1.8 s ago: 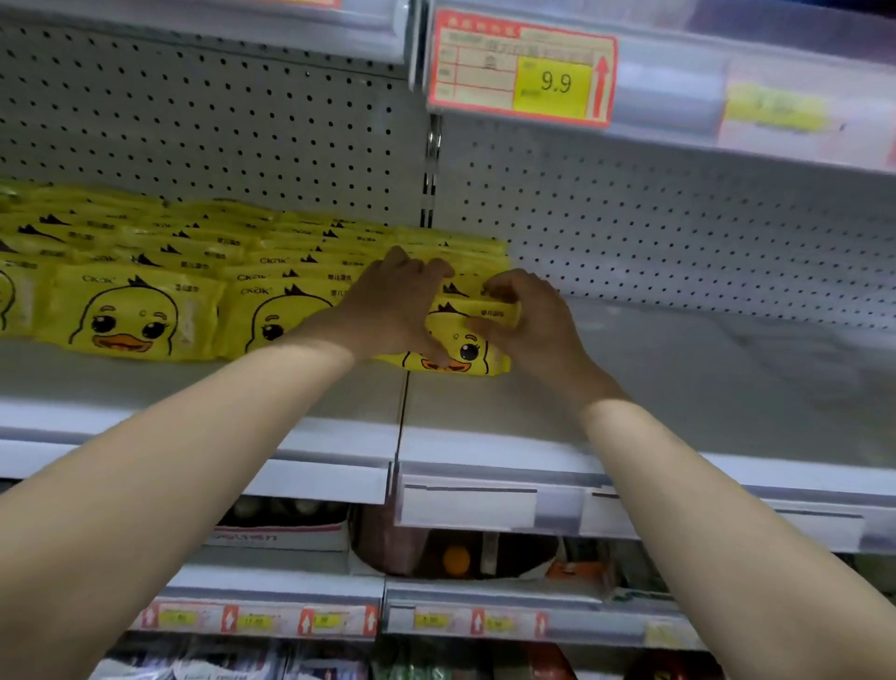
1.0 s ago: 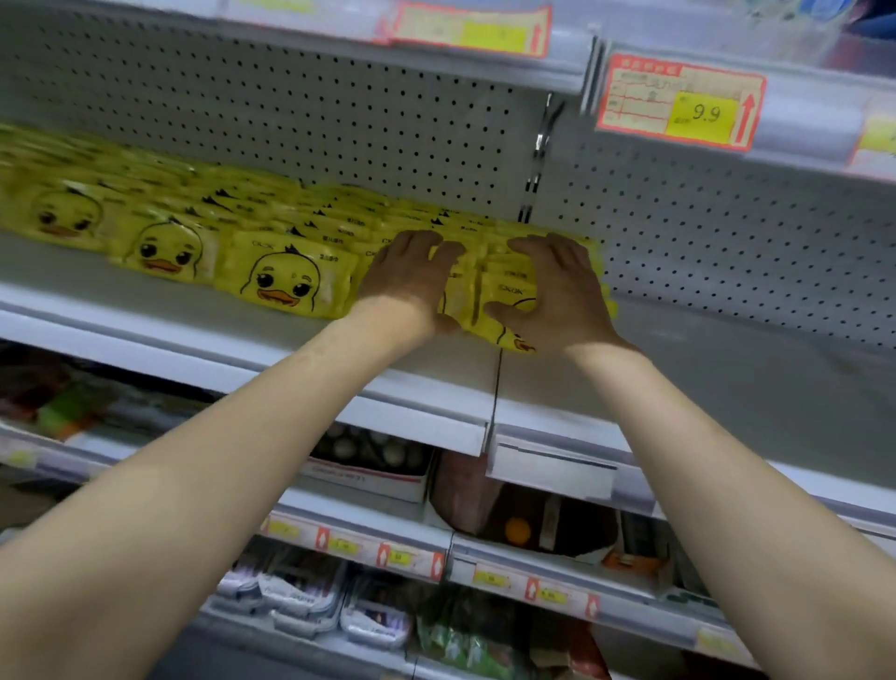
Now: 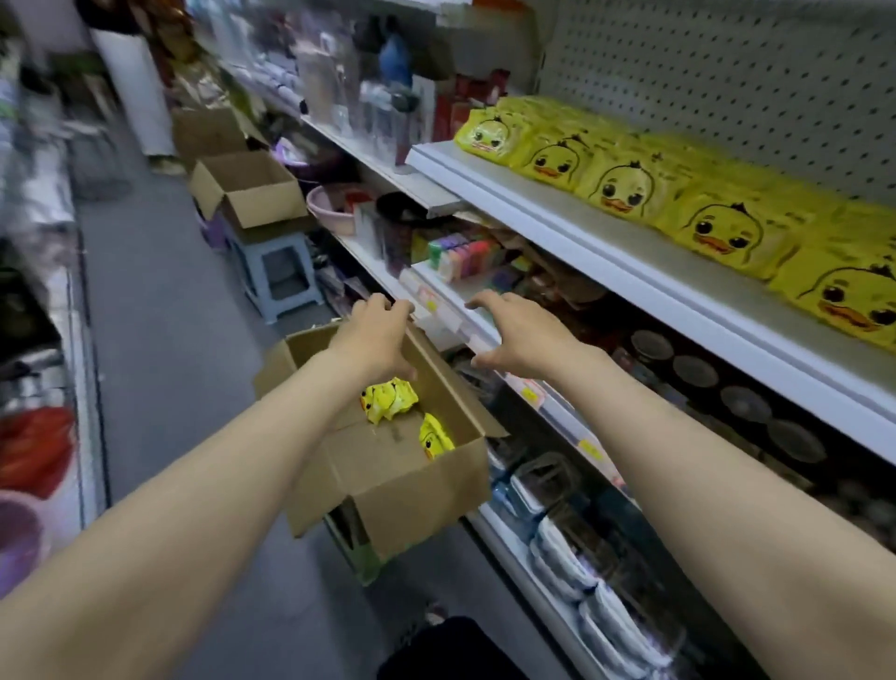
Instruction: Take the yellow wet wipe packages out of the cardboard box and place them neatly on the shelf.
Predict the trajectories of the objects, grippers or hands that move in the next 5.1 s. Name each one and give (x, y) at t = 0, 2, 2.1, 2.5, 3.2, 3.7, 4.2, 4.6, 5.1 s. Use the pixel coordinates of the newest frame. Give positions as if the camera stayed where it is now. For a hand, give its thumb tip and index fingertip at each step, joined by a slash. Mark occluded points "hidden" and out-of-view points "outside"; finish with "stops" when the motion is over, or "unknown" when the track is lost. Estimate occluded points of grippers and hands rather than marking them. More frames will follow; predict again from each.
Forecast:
yellow duck wet wipe pack: (375, 404) (370, 414) (368, 415) (367, 388) (356, 310) (385, 282) (379, 275) (373, 278) (371, 264)
right hand: (469, 360)/(467, 303) (362, 412)/(378, 408) (360, 416)/(376, 411) (371, 397)/(376, 392) (383, 319)/(383, 318) (425, 289)/(429, 281) (431, 286)/(427, 266) (414, 284)/(416, 272) (398, 251)/(408, 265)

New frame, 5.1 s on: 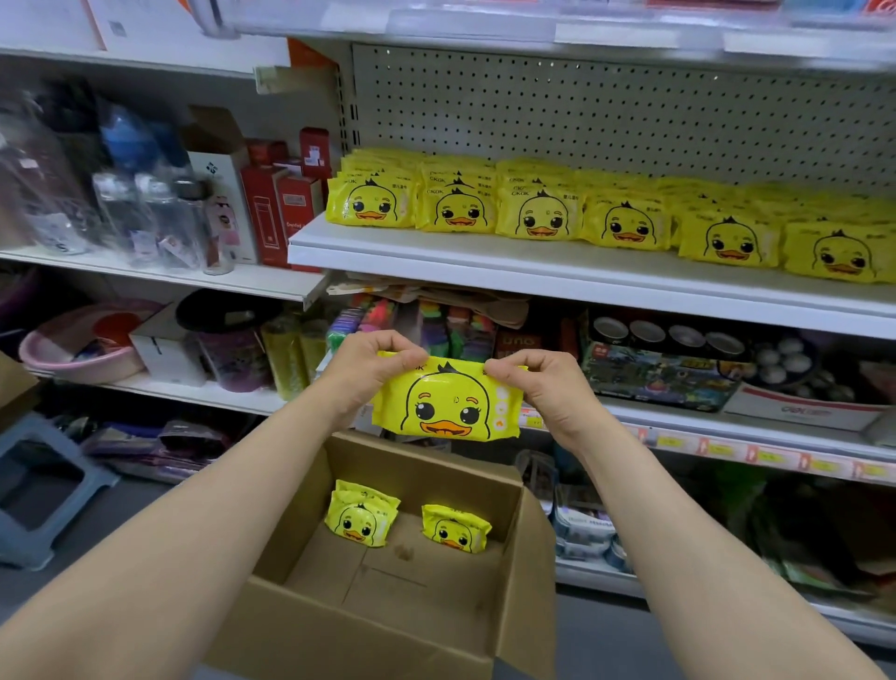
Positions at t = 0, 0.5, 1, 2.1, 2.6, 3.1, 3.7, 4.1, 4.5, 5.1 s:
yellow duck wet wipe pack: (447, 400) (394, 312) (362, 213) stops
yellow duck wet wipe pack: (360, 517) (360, 517) (360, 517) (360, 517) (360, 517) (361, 533) (358, 496) (384, 360) (395, 306) (402, 269)
yellow duck wet wipe pack: (455, 529) (455, 529) (455, 529) (455, 529) (455, 529) (444, 536) (431, 491) (462, 335) (479, 252) (461, 224)
left hand: (425, 360)/(419, 361) (382, 327)/(390, 285) (353, 216)/(366, 177) (404, 421)/(406, 399) (387, 544)/(386, 512) (361, 543)/(358, 507) (367, 492)/(370, 484) (377, 368)/(389, 357) (386, 308)/(396, 297) (397, 266)/(409, 246)
right hand: (485, 369)/(490, 377) (414, 280)/(420, 281) (401, 253)/(419, 207) (437, 426)/(452, 405) (447, 535)/(464, 510) (453, 547)/(464, 539) (429, 494)/(438, 489) (465, 345)/(474, 331) (484, 257)/(496, 239) (466, 222)/(478, 201)

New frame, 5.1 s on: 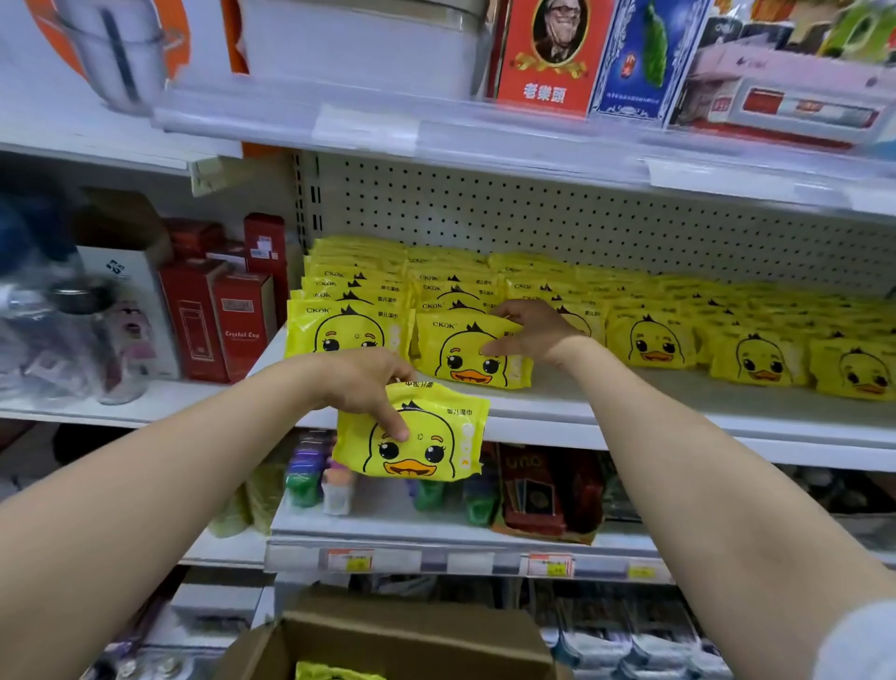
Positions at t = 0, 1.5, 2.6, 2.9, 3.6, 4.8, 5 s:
yellow duck wet wipe pack: (412, 433) (509, 484) (676, 386) (658, 359) (663, 355) hidden hidden
left hand: (409, 437)/(420, 401) (491, 429)/(467, 435) (682, 387)/(670, 350) (668, 363)/(659, 323) (610, 389)/(619, 322) (327, 679)/(328, 637) outside/(323, 667)
right hand: (481, 353)/(489, 319) (575, 450)/(580, 457) (697, 396)/(711, 342) (683, 377)/(691, 326) (659, 390)/(680, 340) outside/(394, 642) outside

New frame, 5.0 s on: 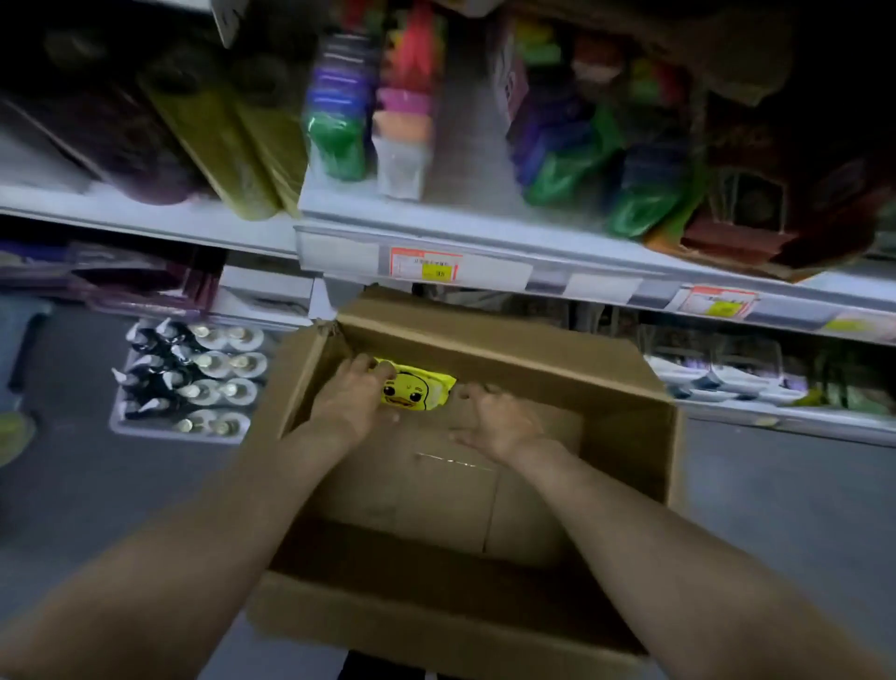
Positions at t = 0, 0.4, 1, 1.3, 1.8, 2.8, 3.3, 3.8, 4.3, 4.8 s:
yellow duck wet wipe pack: (413, 388) (406, 386) (431, 434) (451, 415) (568, 282) hidden hidden hidden hidden hidden
left hand: (396, 415)/(392, 372) (406, 411)/(392, 386) (412, 430)/(404, 402) (432, 404)/(432, 369) (517, 221)/(539, 182) unknown
right hand: (449, 433)/(461, 393) (417, 420)/(428, 402) (462, 448)/(467, 400) (478, 413)/(490, 381) (652, 285)/(666, 239) unknown

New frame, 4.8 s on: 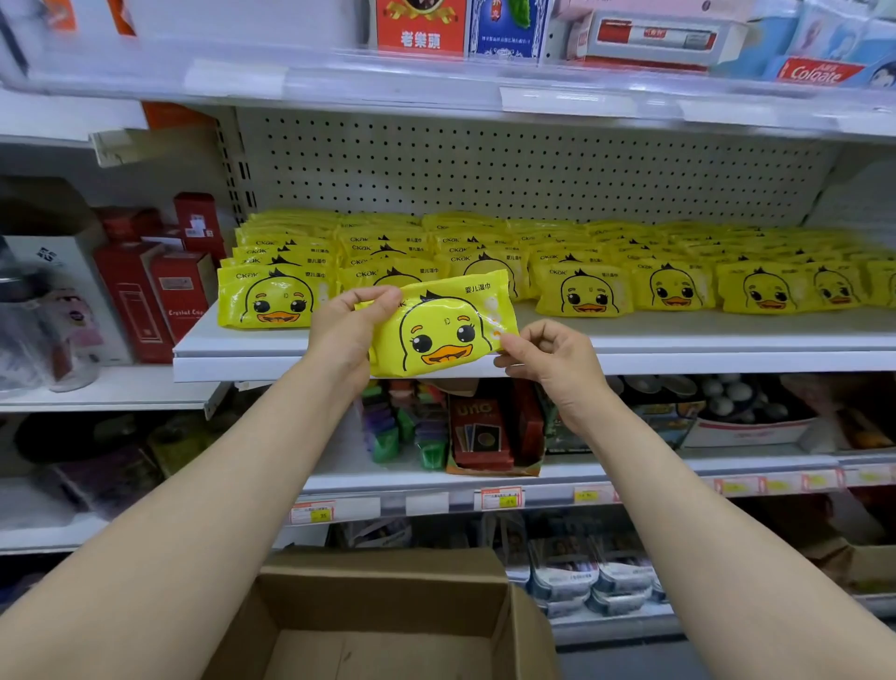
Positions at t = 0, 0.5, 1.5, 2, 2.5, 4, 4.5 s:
yellow duck wet wipe pack: (388, 276) (388, 276) (388, 276) (388, 276) (388, 276) (366, 288) (346, 287)
yellow duck wet wipe pack: (441, 327) (464, 354) (471, 358) (511, 342) (505, 301) (497, 290) (497, 290)
left hand: (411, 280)/(399, 291) (439, 311)/(434, 305) (453, 332)/(451, 326) (501, 365)/(494, 319) (501, 315)/(491, 282) (271, 314)/(259, 239) (273, 321)/(266, 227)
right hand: (502, 340)/(516, 342) (498, 323)/(499, 315) (499, 331)/(507, 329) (527, 305)/(535, 305) (519, 312)/(521, 250) (339, 302)/(372, 250) (299, 314)/(298, 230)

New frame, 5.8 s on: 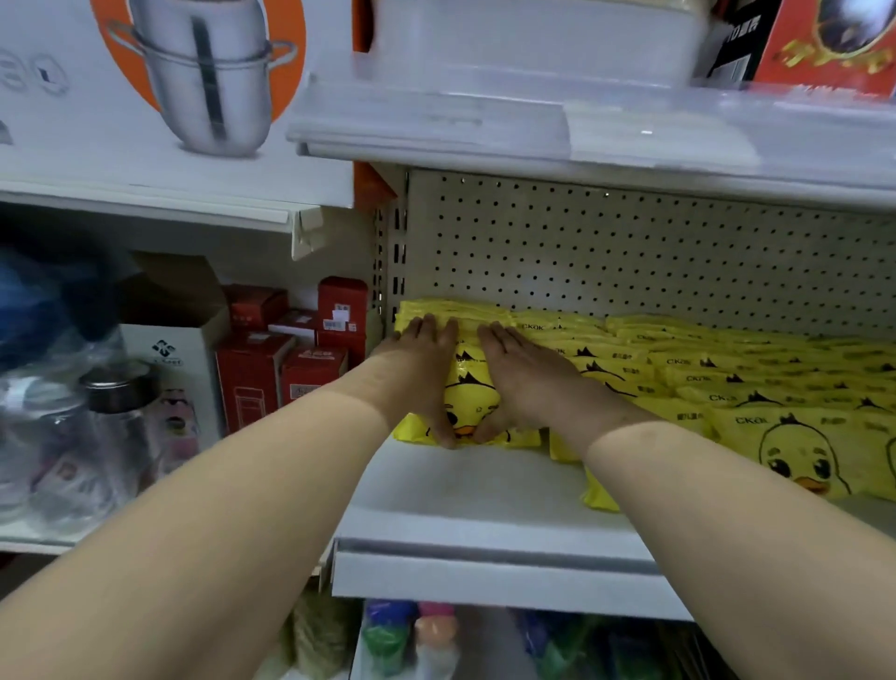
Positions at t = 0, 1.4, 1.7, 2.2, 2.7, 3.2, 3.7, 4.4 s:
yellow duck wet wipe pack: (468, 409) (466, 405) (466, 397) (464, 391) (465, 388) (465, 396) stops
left hand: (449, 445)/(453, 312) (439, 443)/(454, 320) (434, 438)/(458, 319) (433, 428)/(455, 318) (435, 425)/(455, 321) (426, 434)/(456, 317) (442, 442)/(456, 326) (437, 323)/(406, 287)
right hand: (471, 434)/(482, 317) (497, 453)/(477, 323) (495, 439)/(477, 315) (492, 432)/(475, 318) (491, 429)/(476, 320) (504, 438)/(476, 318) (486, 441)/(479, 319) (497, 311)/(510, 289)

